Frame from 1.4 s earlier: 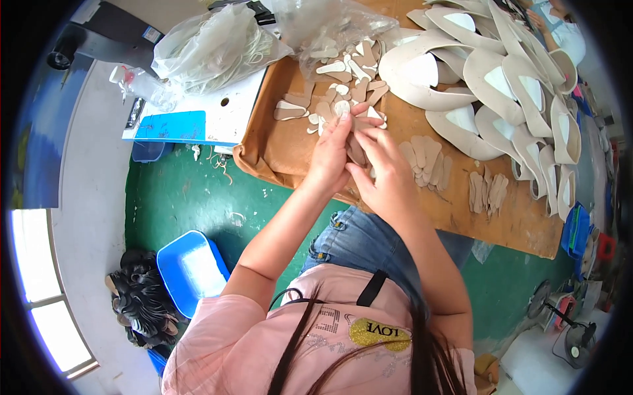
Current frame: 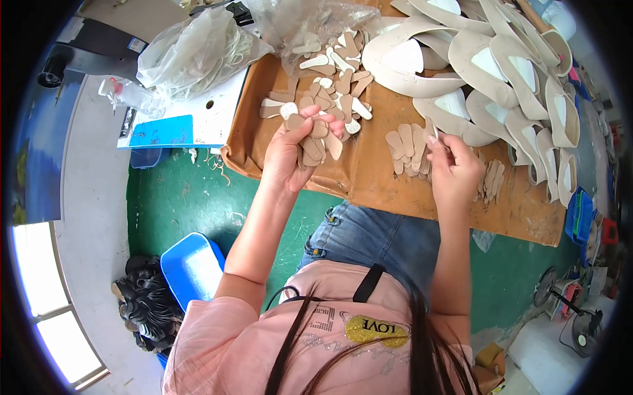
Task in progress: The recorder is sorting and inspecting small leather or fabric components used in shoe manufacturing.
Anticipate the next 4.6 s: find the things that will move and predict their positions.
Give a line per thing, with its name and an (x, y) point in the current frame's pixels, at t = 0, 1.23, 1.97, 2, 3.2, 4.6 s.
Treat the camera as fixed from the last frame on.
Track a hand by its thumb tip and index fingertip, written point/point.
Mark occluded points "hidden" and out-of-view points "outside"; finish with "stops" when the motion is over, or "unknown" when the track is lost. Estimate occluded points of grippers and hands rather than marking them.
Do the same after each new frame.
bunch of tan leather pieces: (315, 140) (348, 160) (351, 164) (351, 164) (371, 180) (385, 175)
tan leather piece: (435, 131) (447, 159) (444, 156) (450, 156) hidden hidden
left hand: (310, 118)/(318, 107) (360, 147)/(358, 149) (362, 150)/(361, 151) (363, 151)/(361, 151) (381, 157)/(385, 162) (383, 152)/(399, 140)
right hand: (435, 141)/(436, 137) (454, 172)/(455, 169) (450, 171)/(449, 166) (450, 171)/(450, 166) outside (436, 186)/(442, 181)

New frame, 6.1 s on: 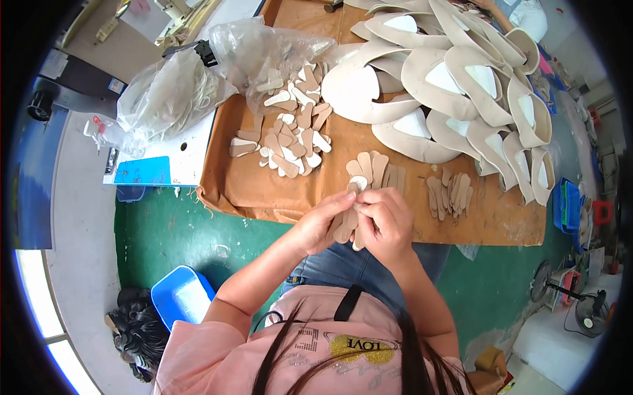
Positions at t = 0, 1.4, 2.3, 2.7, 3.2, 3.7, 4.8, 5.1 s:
bunch of tan leather pieces: (349, 215) (362, 195) (373, 225) (373, 216) (371, 210) (375, 220) (356, 206) (356, 200)
tan leather piece: hidden (372, 190) (378, 193) (457, 184) stops
left hand: (350, 196)/(365, 200) (365, 189)/(376, 177) (369, 208)/(383, 208) (376, 218)/(375, 203) (385, 224)/(384, 199) (379, 219)/(381, 206) (359, 205)/(364, 193) (366, 201)/(370, 187)
right hand: (362, 206)/(369, 212) (375, 202)/(379, 200) (392, 194)/(398, 178) (467, 172)/(469, 167) (391, 219)/(398, 209) (402, 208)/(400, 210) (401, 185)/(401, 182) (392, 220)/(394, 209)

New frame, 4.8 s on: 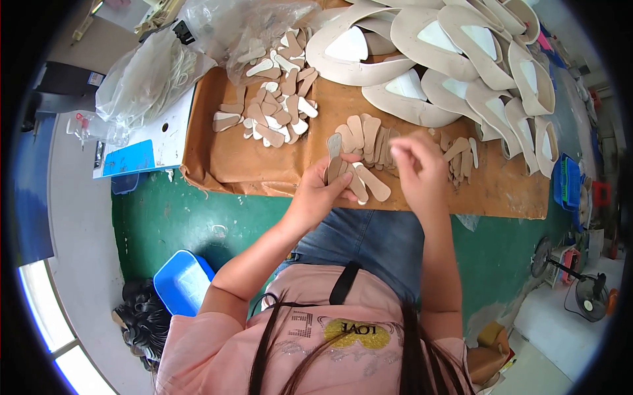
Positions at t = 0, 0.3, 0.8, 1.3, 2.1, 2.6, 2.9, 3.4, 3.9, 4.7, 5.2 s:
bunch of tan leather pieces: (348, 175) (349, 168) (354, 183) (361, 181) (353, 209) (355, 196) (354, 193) (348, 183) (344, 170) (342, 170) (361, 193)
tan leather piece: (373, 183) (382, 174) (465, 160) hidden hidden hidden hidden hidden hidden hidden hidden
tan leather piece with white back: hidden hidden hidden (375, 191) (433, 203) (394, 186) (399, 186) (396, 155) (390, 149) hidden hidden
tan leather piece: hidden hidden hidden hidden (371, 215) (372, 211) (371, 205) (368, 200) (366, 183) (385, 142) hidden
tan leather piece with white back: hidden hidden hidden hidden hidden (359, 183) (357, 180) (350, 169) (344, 153) (338, 148) (373, 171)
left hand: (351, 173)/(357, 161) (360, 169)/(363, 154) (357, 189)/(361, 176) (369, 186)/(361, 174) (362, 210)/(352, 203) (366, 200)/(357, 198) (364, 197)/(355, 197) (358, 187)/(352, 187) (355, 175)/(358, 171) (351, 172)/(359, 175) (368, 194)/(376, 201)
right hand: (397, 150)/(397, 147) (388, 188)/(390, 177) (471, 162)/(469, 156) (425, 168)/(425, 165) (438, 174)/(445, 191) (414, 179)/(411, 169) (419, 178)/(415, 168) (411, 144)/(408, 135) (370, 185)/(372, 184) (393, 137)/(394, 137) (376, 164)/(367, 161)

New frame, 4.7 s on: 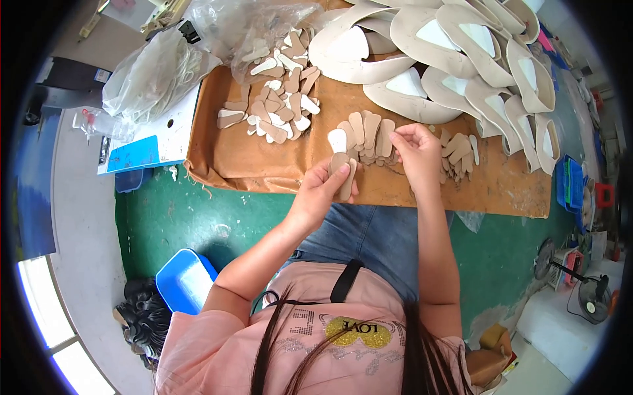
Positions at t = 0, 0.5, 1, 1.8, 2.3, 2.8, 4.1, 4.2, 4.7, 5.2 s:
bunch of tan leather pieces: (342, 165) (360, 187) (367, 190) (337, 173) (343, 168) (349, 171) (342, 170) (341, 170) (358, 174) (367, 177)
tan leather piece with white back: (338, 144) (372, 165) (391, 171) (401, 153) hidden hidden hidden hidden hidden hidden
tan leather piece: hidden hidden hidden hidden (357, 175) (369, 179) (386, 168) (388, 166) (385, 141) (384, 136)
left hand: (350, 168)/(359, 170) (367, 188)/(375, 195) (374, 192)/(386, 182) (343, 170)/(348, 166) (351, 166)/(352, 161) (361, 171)/(365, 175) (339, 157)/(358, 160) (341, 158)/(355, 159) (354, 169)/(354, 171) (359, 178)/(361, 169)
right hand: (392, 134)/(394, 134) (374, 159)/(366, 156) (396, 168)/(395, 166) (417, 144)/(417, 141) (398, 147)/(397, 141) (375, 178)/(379, 179) (391, 174)/(393, 176) (393, 173)/(394, 175) (389, 145)/(392, 146) (377, 161)/(378, 162)

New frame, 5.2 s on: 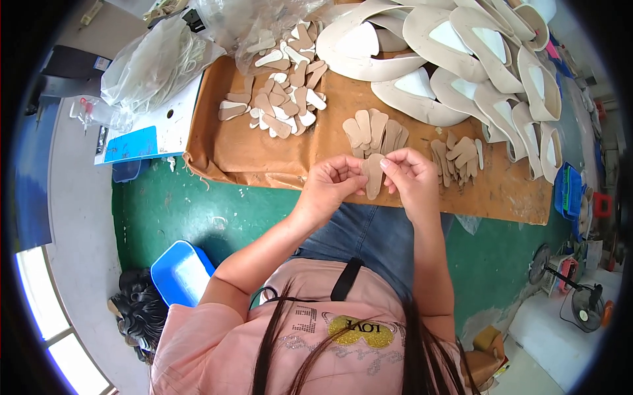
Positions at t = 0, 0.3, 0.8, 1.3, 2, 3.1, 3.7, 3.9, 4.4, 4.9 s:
tan leather piece: (375, 173) (395, 148) (388, 134) hidden hidden hidden hidden hidden hidden hidden
tan leather piece: hidden (367, 176) (368, 174) (471, 155) (472, 154) hidden hidden hidden hidden hidden
handful of tan and white leather pieces: hidden hidden hidden hidden (287, 104) (283, 103) (286, 108) (286, 111) (248, 63) (265, 90)
left hand: (365, 177)/(366, 169) (363, 177)/(365, 165) (362, 174)/(365, 157) (282, 139)/(290, 114) (290, 132)/(294, 101) (291, 124)/(285, 90) (284, 131)/(279, 102) (297, 136)/(288, 101) (241, 66)/(247, 64) (253, 95)/(261, 84)
right hand: (384, 162)/(384, 163) (403, 139)/(403, 139) (385, 155)/(386, 155) (479, 147)/(480, 148) (482, 153)/(486, 153) (460, 171)/(465, 164) (313, 129)/(305, 110) (308, 119)/(304, 106) (310, 100)/(308, 91) (285, 101)/(290, 81)

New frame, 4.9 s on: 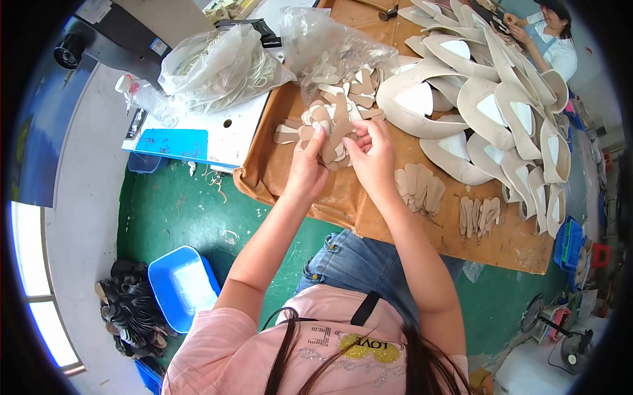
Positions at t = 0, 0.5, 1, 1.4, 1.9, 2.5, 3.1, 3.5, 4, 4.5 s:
handful of tan and white leather pieces: (329, 126) (336, 136) (334, 151) stops
small bunch of tan and white leather pieces: hidden hidden (372, 142) (399, 144) (401, 183) (400, 204) (357, 181) (388, 197) (392, 222) (392, 215)
tan leather piece: hidden hidden hidden (418, 148) (434, 196) hidden hidden hidden hidden hidden
tan leather piece: hidden hidden hidden (393, 139) (408, 180) (410, 206) (432, 191) (427, 183) hidden hidden
tan leather piece with white back: hidden hidden hidden hidden hidden hidden hidden (401, 202) (458, 201) (460, 191)
left hand: (320, 129)/(326, 119) (318, 132)/(334, 123) (363, 165)/(351, 134) (362, 166)/(359, 141) (402, 191)/(408, 184) (402, 219)/(406, 205) (362, 188)/(364, 178) (390, 202)/(397, 198) (395, 237)/(404, 226) (396, 217)/(403, 202)
right hand: (346, 140)/(354, 123) (341, 141)/(353, 137) (382, 139)/(390, 132) (421, 150)/(430, 145) (443, 199)/(448, 197) (409, 218)/(417, 221) (430, 205)/(430, 209) (405, 213)/(409, 216) (464, 214)/(470, 216) (459, 211)/(465, 209)

